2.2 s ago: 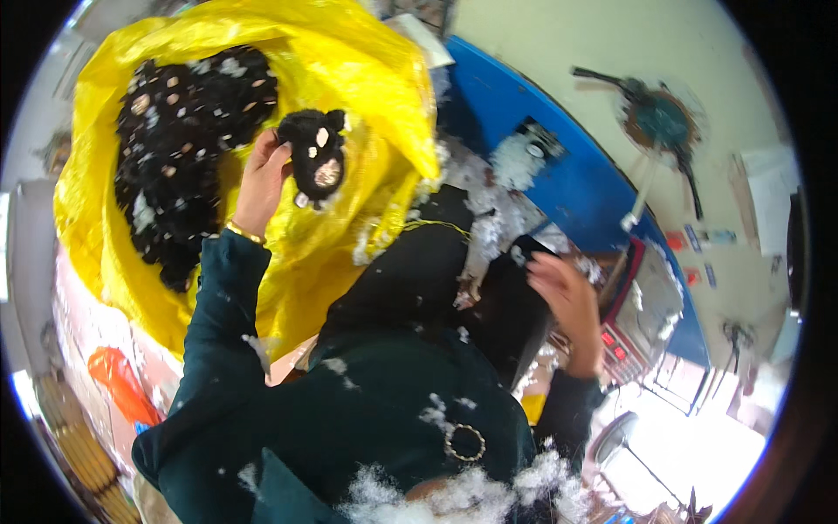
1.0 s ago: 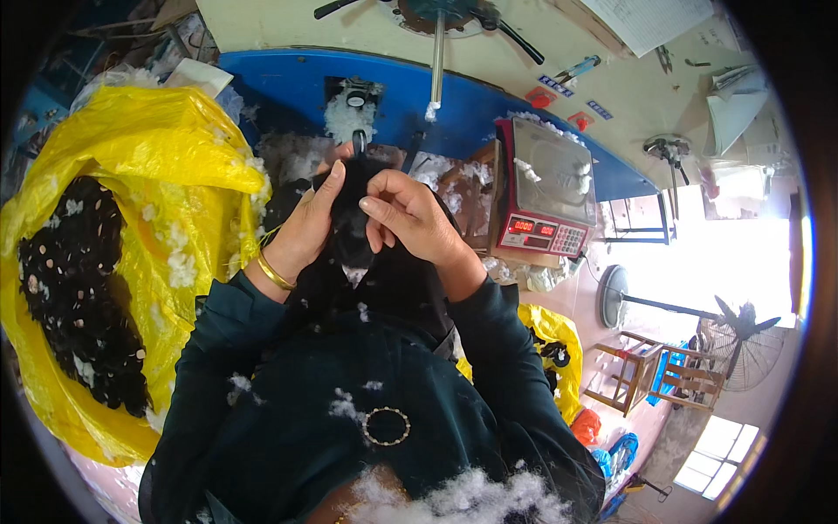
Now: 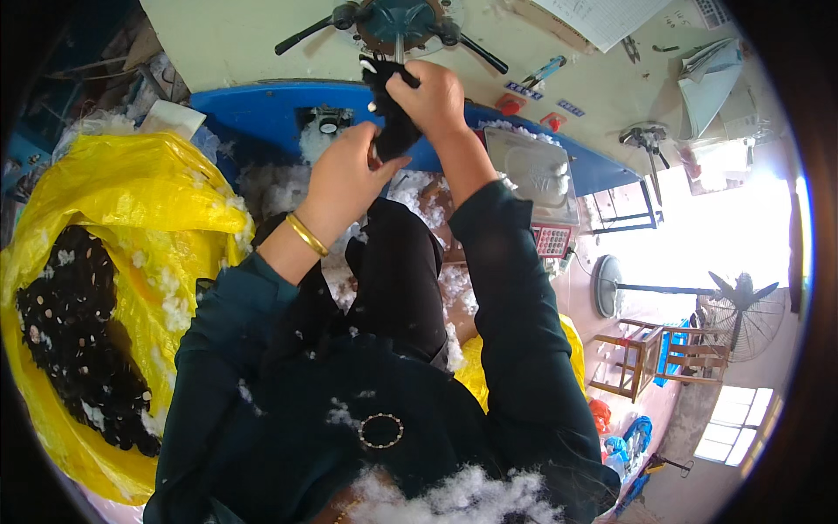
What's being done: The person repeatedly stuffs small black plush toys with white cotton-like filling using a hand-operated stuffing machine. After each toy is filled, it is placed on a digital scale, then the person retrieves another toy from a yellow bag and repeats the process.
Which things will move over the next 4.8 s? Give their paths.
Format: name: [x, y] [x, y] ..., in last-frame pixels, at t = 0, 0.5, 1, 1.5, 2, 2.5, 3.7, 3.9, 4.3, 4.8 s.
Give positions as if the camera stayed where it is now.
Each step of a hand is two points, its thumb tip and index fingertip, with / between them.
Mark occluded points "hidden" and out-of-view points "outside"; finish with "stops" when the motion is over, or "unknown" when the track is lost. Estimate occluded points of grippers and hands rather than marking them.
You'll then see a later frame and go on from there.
black plush cow toy: [394, 111] [379, 90] [377, 94] [393, 136] [389, 120] [387, 150] [406, 147] [381, 137] [399, 139] [477, 228]
left hand: [402, 159]/[378, 145] [393, 115]/[394, 127] [394, 92]/[394, 112] [389, 143]/[385, 144] [401, 150]/[390, 126] [353, 120]/[364, 116] [392, 154]/[383, 142] [359, 127]/[350, 127] [384, 108]/[374, 112] [263, 216]/[257, 210]
right hand: [390, 79]/[406, 83] [390, 49]/[403, 60] [385, 61]/[400, 73] [397, 108]/[412, 120] [396, 97]/[414, 109] [398, 123]/[422, 135] [404, 160]/[405, 107] [368, 142]/[386, 95] [405, 87]/[404, 91] [462, 232]/[475, 198]

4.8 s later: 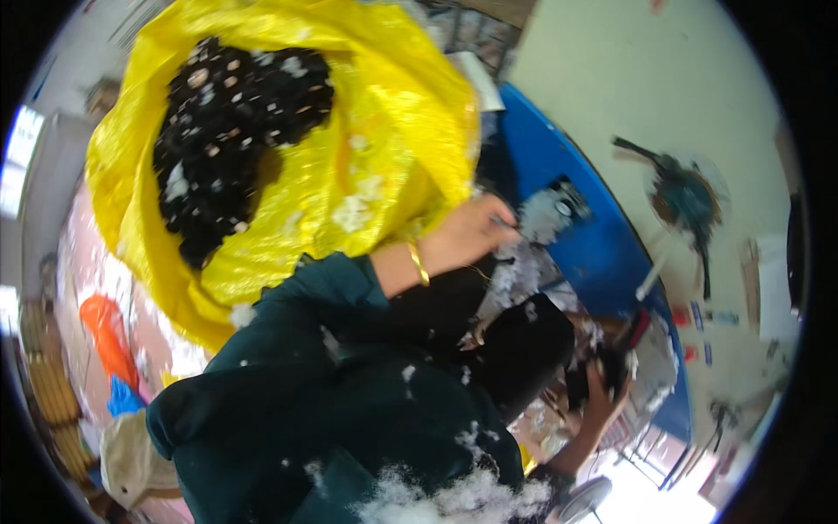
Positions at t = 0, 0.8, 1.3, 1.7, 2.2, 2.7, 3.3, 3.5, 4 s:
black plush cow toy: hidden [473, 239] [555, 276] [560, 291] [640, 258] [631, 270] [624, 266] [626, 246] [636, 245]
left hand: [508, 234]/[505, 224] [469, 217]/[471, 197] [577, 282]/[576, 238] [578, 275]/[576, 272] [636, 250]/[628, 257] [606, 299]/[614, 271] [607, 320]/[609, 306] [620, 278]/[617, 271] [658, 246]/[648, 259]
right hand: [590, 370]/[616, 355] [535, 305]/[545, 272] [557, 301]/[564, 272] [576, 295]/[571, 300] [650, 239]/[652, 252] [648, 246]/[651, 261] [648, 240]/[648, 256] [650, 240]/[649, 252] [658, 218]/[656, 241]

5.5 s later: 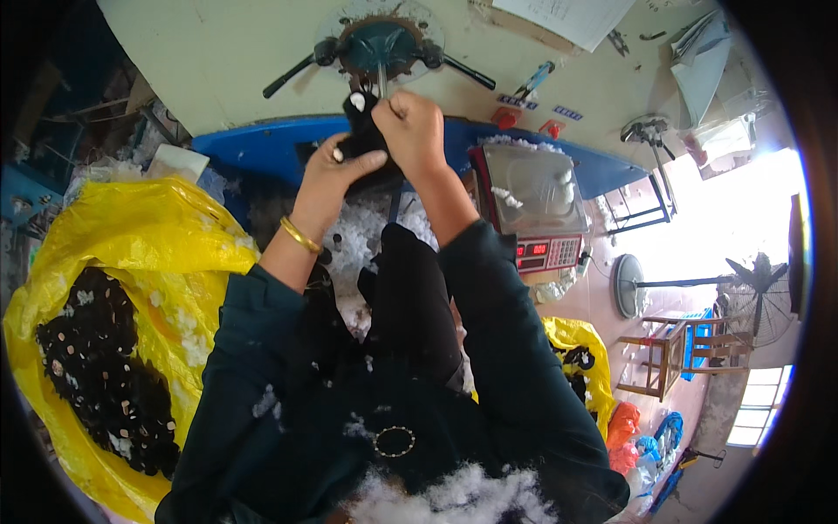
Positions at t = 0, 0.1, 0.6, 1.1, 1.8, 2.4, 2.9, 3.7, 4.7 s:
black plush cow toy: [368, 141] [372, 163] [403, 196] [409, 172] [371, 181] [387, 195] [531, 203] [433, 220] hidden
left hand: [380, 160]/[371, 136] [375, 191]/[368, 158] [382, 185]/[371, 170] [397, 159]/[370, 161] [348, 168]/[349, 158] [366, 180]/[359, 164] [317, 250]/[328, 248] [345, 287]/[348, 280] [162, 395]/[148, 408]
right hand: [380, 106]/[399, 123] [385, 127]/[406, 145] [406, 162]/[415, 160] [386, 135]/[395, 106] [360, 178]/[401, 126] [383, 160]/[388, 143] [539, 185]/[542, 192] [429, 232]/[435, 202] [530, 305]/[524, 288]

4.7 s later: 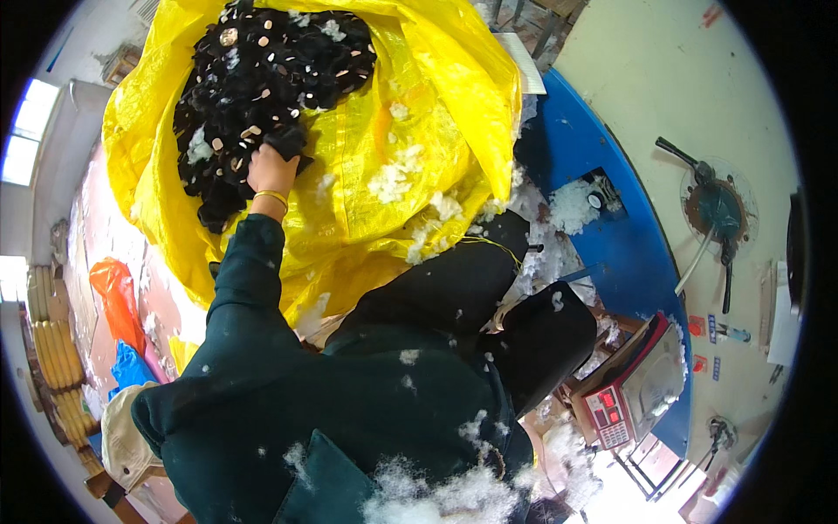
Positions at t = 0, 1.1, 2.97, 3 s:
black plush cow toy: [285, 144] [551, 311] [657, 286] [659, 285]
left hand: [293, 158]/[267, 149] [572, 284]/[583, 287] [638, 313]/[646, 286] [642, 313]/[649, 287]
right hand: [563, 438]/[573, 425] [563, 330]/[568, 320] [680, 263]/[678, 270] [679, 265]/[676, 272]

